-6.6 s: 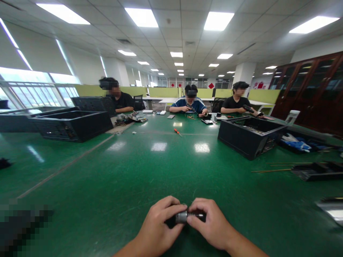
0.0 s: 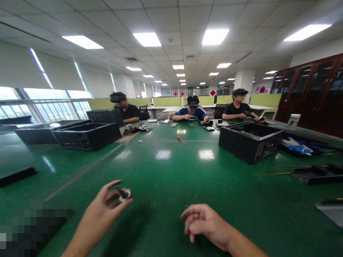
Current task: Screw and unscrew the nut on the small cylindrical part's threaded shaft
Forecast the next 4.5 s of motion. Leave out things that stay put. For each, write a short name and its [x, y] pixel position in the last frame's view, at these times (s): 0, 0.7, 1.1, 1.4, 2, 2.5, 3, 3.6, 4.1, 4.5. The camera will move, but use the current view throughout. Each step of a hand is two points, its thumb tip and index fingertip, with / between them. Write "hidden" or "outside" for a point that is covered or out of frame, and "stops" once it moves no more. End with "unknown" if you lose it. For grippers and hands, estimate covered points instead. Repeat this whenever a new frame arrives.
small metal cylindrical part with threaded shaft: [124, 195] [181, 214] [182, 216] [182, 217] [181, 216] [180, 213] [178, 211] [177, 209] [176, 207] [173, 199]
dark ridged spring-like nut: hidden [195, 213] [192, 215] [193, 216] [191, 215] [192, 213] [196, 209] [199, 209] [201, 205] [213, 190]
left hand: [132, 197]/[124, 183] [179, 220]/[185, 208] [181, 221]/[187, 209] [182, 222]/[185, 206] [181, 219]/[184, 209] [179, 217]/[183, 206] [178, 215]/[181, 203] [178, 213]/[180, 203] [177, 211]/[179, 202] [178, 204]/[178, 194]
right hand: [190, 232]/[182, 218] [195, 228]/[188, 211] [189, 215]/[189, 222] [189, 219]/[188, 221] [192, 220]/[191, 220] [194, 218]/[192, 216] [194, 214]/[193, 215] [196, 212]/[194, 213] [198, 209]/[197, 209] [213, 181]/[213, 198]

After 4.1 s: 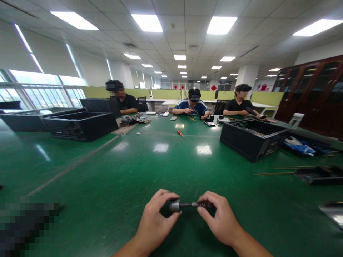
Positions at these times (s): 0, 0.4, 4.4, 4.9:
small metal cylindrical part with threaded shaft: [176, 206] [172, 196] hidden hidden
dark ridged spring-like nut: [203, 204] [216, 189] hidden hidden
left hand: [177, 209]/[179, 200] [178, 202]/[179, 191] unknown
right hand: [199, 208]/[198, 208] [216, 179]/[215, 196] [188, 214]/[181, 221] [187, 217]/[181, 221]

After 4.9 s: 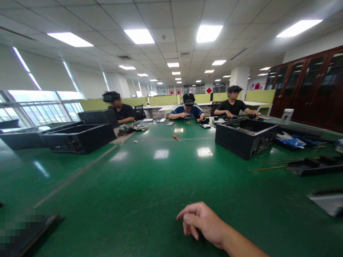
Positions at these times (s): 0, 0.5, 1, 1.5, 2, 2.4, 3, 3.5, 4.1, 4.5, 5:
small metal cylindrical part with threaded shaft: hidden [118, 207] [180, 209] [183, 210] [184, 212] [184, 212] [183, 211] [183, 211] [183, 210] stops
dark ridged spring-like nut: hidden hidden [202, 205] [197, 209] [194, 210] [194, 210] [193, 209] [193, 208] [193, 208] [192, 208] [197, 206]
right hand: [181, 217]/[176, 222] [184, 212]/[180, 205] [198, 221]/[190, 193] [193, 214]/[189, 210] [191, 215]/[188, 214] [191, 214]/[188, 214] [192, 214]/[189, 212] [194, 212]/[191, 211] stops

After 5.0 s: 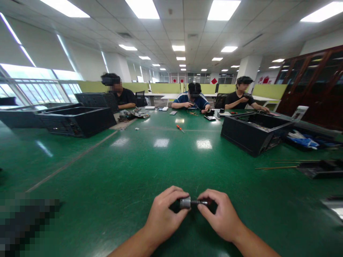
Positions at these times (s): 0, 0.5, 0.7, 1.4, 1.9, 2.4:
small metal cylindrical part with threaded shaft: [186, 203] [185, 201] [184, 200] [184, 195] [180, 193] [178, 195]
dark ridged spring-like nut: [203, 202] [204, 201] [202, 200] [203, 196] [203, 194] [201, 198]
left hand: [186, 206]/[190, 197] [184, 204]/[188, 195] [185, 202]/[188, 194] [185, 198]/[188, 190] [181, 195]/[183, 187] [178, 197]/[181, 190]
right hand: [200, 206]/[198, 206] [199, 205]/[197, 204] [196, 203]/[197, 203] [198, 198]/[197, 199] [196, 196]/[195, 194] [194, 200]/[195, 198]

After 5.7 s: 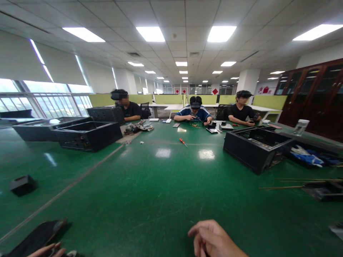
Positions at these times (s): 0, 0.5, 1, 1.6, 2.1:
small metal cylindrical part with threaded shaft: hidden hidden [120, 206] [186, 222] [188, 224]
right hand: [201, 228]/[187, 237] [200, 231]/[187, 238] [198, 233]/[187, 237] [196, 234]/[196, 208] [196, 233]/[193, 222]

